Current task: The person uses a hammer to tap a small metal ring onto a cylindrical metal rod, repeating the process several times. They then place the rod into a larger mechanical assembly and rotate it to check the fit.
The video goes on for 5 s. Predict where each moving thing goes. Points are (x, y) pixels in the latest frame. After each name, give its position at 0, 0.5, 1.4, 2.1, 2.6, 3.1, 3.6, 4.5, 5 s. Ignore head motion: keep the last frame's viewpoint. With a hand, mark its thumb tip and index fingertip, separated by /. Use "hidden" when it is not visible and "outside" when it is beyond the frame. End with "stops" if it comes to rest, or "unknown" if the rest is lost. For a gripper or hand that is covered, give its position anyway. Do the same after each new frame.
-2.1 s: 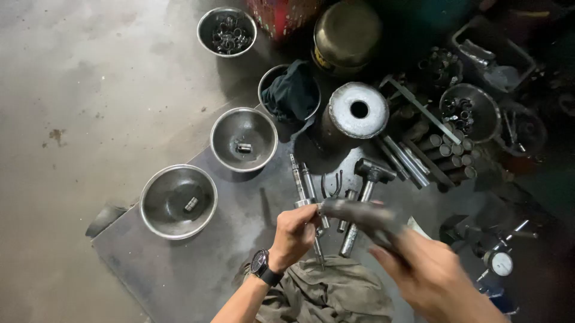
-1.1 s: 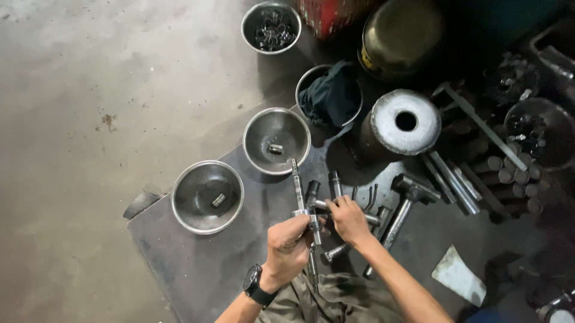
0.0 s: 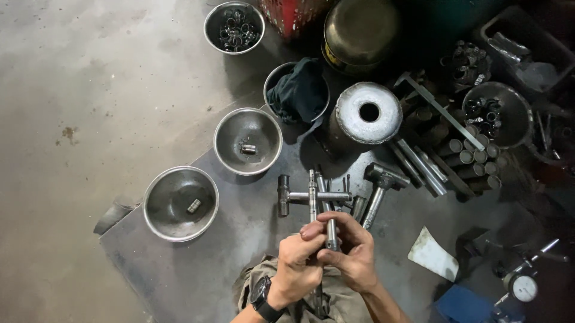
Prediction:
small steel hammer: (307, 196) (307, 196) (309, 192) (361, 257) (439, 274) (310, 201) (319, 198) stops
steel crankshaft with connecting rod: (315, 239) (317, 235) (279, 219) (294, 226) (285, 224) (279, 216) (311, 237) (312, 239) (292, 218)
small hollow steel pin: (332, 234) (332, 233) (283, 224) (292, 221) (299, 219) (288, 217) (317, 234) (323, 237) (294, 219)
left hand: (323, 254)/(326, 245) (324, 246)/(324, 242) (277, 231)/(287, 219) (308, 239)/(306, 237) (291, 233)/(294, 228) (284, 228)/(291, 217) (317, 234)/(317, 227) (317, 248)/(312, 245) (291, 217)/(291, 204)
right hand: (320, 256)/(320, 217) (322, 254)/(319, 219) (311, 199)/(305, 188) (363, 294)/(363, 247) (418, 286)/(423, 257) (319, 210)/(310, 195) (308, 254)/(304, 207) (314, 257)/(314, 222) (346, 207)/(343, 198)

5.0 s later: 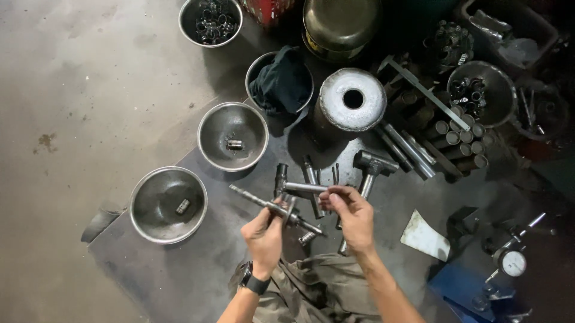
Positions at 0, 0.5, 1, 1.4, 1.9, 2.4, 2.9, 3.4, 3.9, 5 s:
small steel hammer: (303, 188) (303, 188) (303, 188) (303, 188) (303, 188) (303, 188) (303, 188) (303, 188) (303, 188) (387, 270)
steel crankshaft with connecting rod: (280, 212) (271, 211) (297, 211) (298, 211) (299, 214) (299, 215) (296, 214) (297, 213) (292, 213) (312, 237)
small hollow steel pin: (282, 213) (277, 206) (305, 202) (305, 196) (306, 197) (306, 196) (312, 197) (340, 185) (365, 105) (356, 122)
left hand: (279, 210)/(278, 198) (281, 212)/(279, 203) (307, 208)/(302, 197) (305, 202)/(299, 188) (302, 206)/(302, 200) (302, 204)/(294, 190) (302, 206)/(298, 194) (306, 207)/(302, 194) (302, 218)/(298, 205) (319, 237)/(322, 230)
right hand: (334, 196)/(330, 187) (305, 206)/(299, 203) (320, 205)/(315, 203) (315, 201)/(312, 194) (314, 201)/(312, 195) (313, 201)/(311, 195) (310, 203)/(308, 196) (337, 193)/(338, 186) (355, 116)/(368, 102) (391, 297)/(396, 252)

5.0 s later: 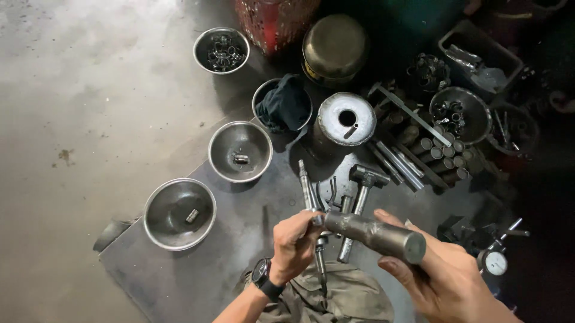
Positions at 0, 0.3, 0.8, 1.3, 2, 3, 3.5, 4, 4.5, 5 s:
small steel hammer: (377, 238) (374, 252) (432, 281) (407, 247) (372, 222) (372, 215) (440, 261) (407, 205) (382, 215) (374, 218)
steel crankshaft with connecting rod: (314, 224) (313, 228) (310, 228) (307, 221) (286, 201) (310, 229) (309, 228) (307, 226) (297, 203) (294, 211)
left hand: (319, 225)/(322, 217) (324, 225)/(327, 214) (327, 225)/(326, 218) (322, 219)/(321, 212) (293, 200)/(289, 200) (315, 206)/(317, 200) (321, 209)/(321, 201) (312, 208)/(313, 199) (295, 203)/(291, 203) (296, 209)/(291, 205)
right hand: (381, 263)/(384, 223) (380, 268)/(380, 221) (453, 276)/(441, 262) (415, 252)/(410, 229) (373, 238)/(371, 218) (376, 233)/(377, 203) (437, 264)/(422, 221) (405, 221)/(405, 205) (375, 223)/(388, 209) (348, 129)/(356, 122)

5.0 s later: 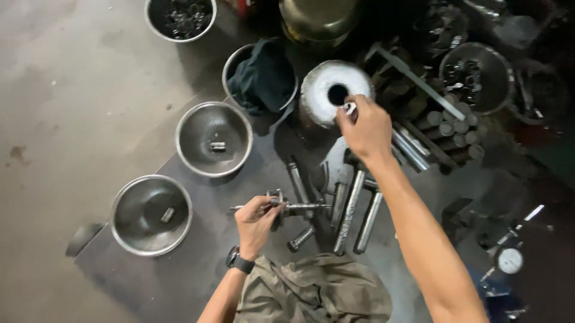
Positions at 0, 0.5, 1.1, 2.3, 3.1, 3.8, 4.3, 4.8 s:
small steel hammer: (370, 215) (370, 215) (370, 215) (370, 215) (370, 215) (370, 215) (370, 215) (378, 200)
small hollow steel pin: (349, 109) (293, 197) (289, 197) (281, 196) (283, 198) (288, 197) (354, 107) (340, 111)
left hand: (280, 205)/(275, 200) (275, 203)/(275, 195) (276, 204)/(275, 195) (277, 203)/(270, 196) (277, 206)/(273, 200) (279, 204)/(277, 192) (281, 207)/(278, 197) (275, 226)/(279, 212)
right hand: (338, 111)/(347, 101) (300, 199)/(298, 193) (294, 199)/(292, 192) (290, 198)/(289, 191) (289, 200)/(287, 194) (293, 198)/(292, 200) (348, 106)/(355, 98) (372, 193)/(391, 191)

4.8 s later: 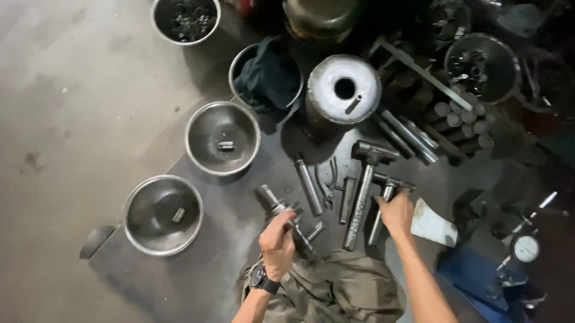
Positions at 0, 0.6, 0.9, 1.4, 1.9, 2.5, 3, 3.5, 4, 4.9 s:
small steel hammer: (385, 201) (396, 296) outside (361, 284) (385, 310) (368, 286) (399, 218) (383, 217) stops
steel crankshaft with connecting rod: (286, 217) (299, 252) (293, 274) (299, 269) (297, 255) (297, 256) (285, 223) (277, 215) stops
small hollow steel pin: (353, 105) (353, 105) (353, 105) (353, 105) (353, 105) (353, 105) (353, 105) (353, 105) (294, 204) (286, 205)
left hand: (286, 229)/(290, 215) (305, 242)/(311, 233) (305, 253)/(310, 244) (306, 246)/(307, 238) (310, 241)/(312, 235) (307, 240)/(312, 234) (280, 214)/(280, 207) (274, 213)/(271, 206) stops
right hand: (379, 194)/(398, 192) (401, 307)/(400, 274) outside/(363, 283) (380, 309)/(378, 264) (403, 309)/(404, 269) (395, 305)/(379, 251) (391, 222)/(403, 200) (361, 137)/(385, 114) (296, 207)/(293, 202) (289, 206)/(285, 201)

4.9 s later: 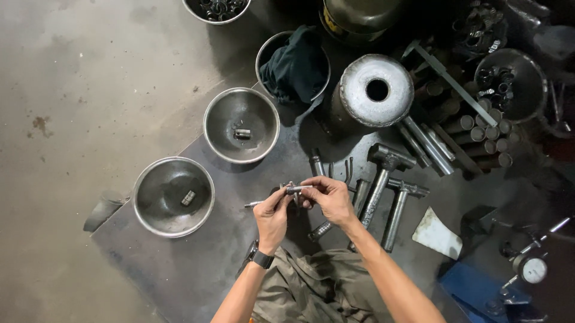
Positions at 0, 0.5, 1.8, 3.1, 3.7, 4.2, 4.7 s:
small steel hammer: (398, 209) (398, 209) (398, 209) (398, 209) (401, 208) (398, 279) (424, 307)
steel crankshaft with connecting rod: (291, 197) (288, 200) (296, 209) (294, 209) (298, 221) (310, 243) (303, 236)
small hollow steel pin: (302, 188) (302, 193) (315, 198) (307, 200) (310, 220) (320, 210) (318, 216)
left hand: (289, 195)/(288, 186) (290, 200)/(291, 190) (299, 204)/(302, 193) (299, 204)/(302, 193) (301, 218)/(303, 207) (313, 209)/(318, 213) (309, 219)/(311, 219)
right hand: (306, 189)/(303, 185) (305, 192)/(301, 188) (321, 201)/(319, 195) (317, 201)/(315, 198) (392, 196)/(420, 195) (402, 285)/(416, 268) (416, 315)/(429, 267)

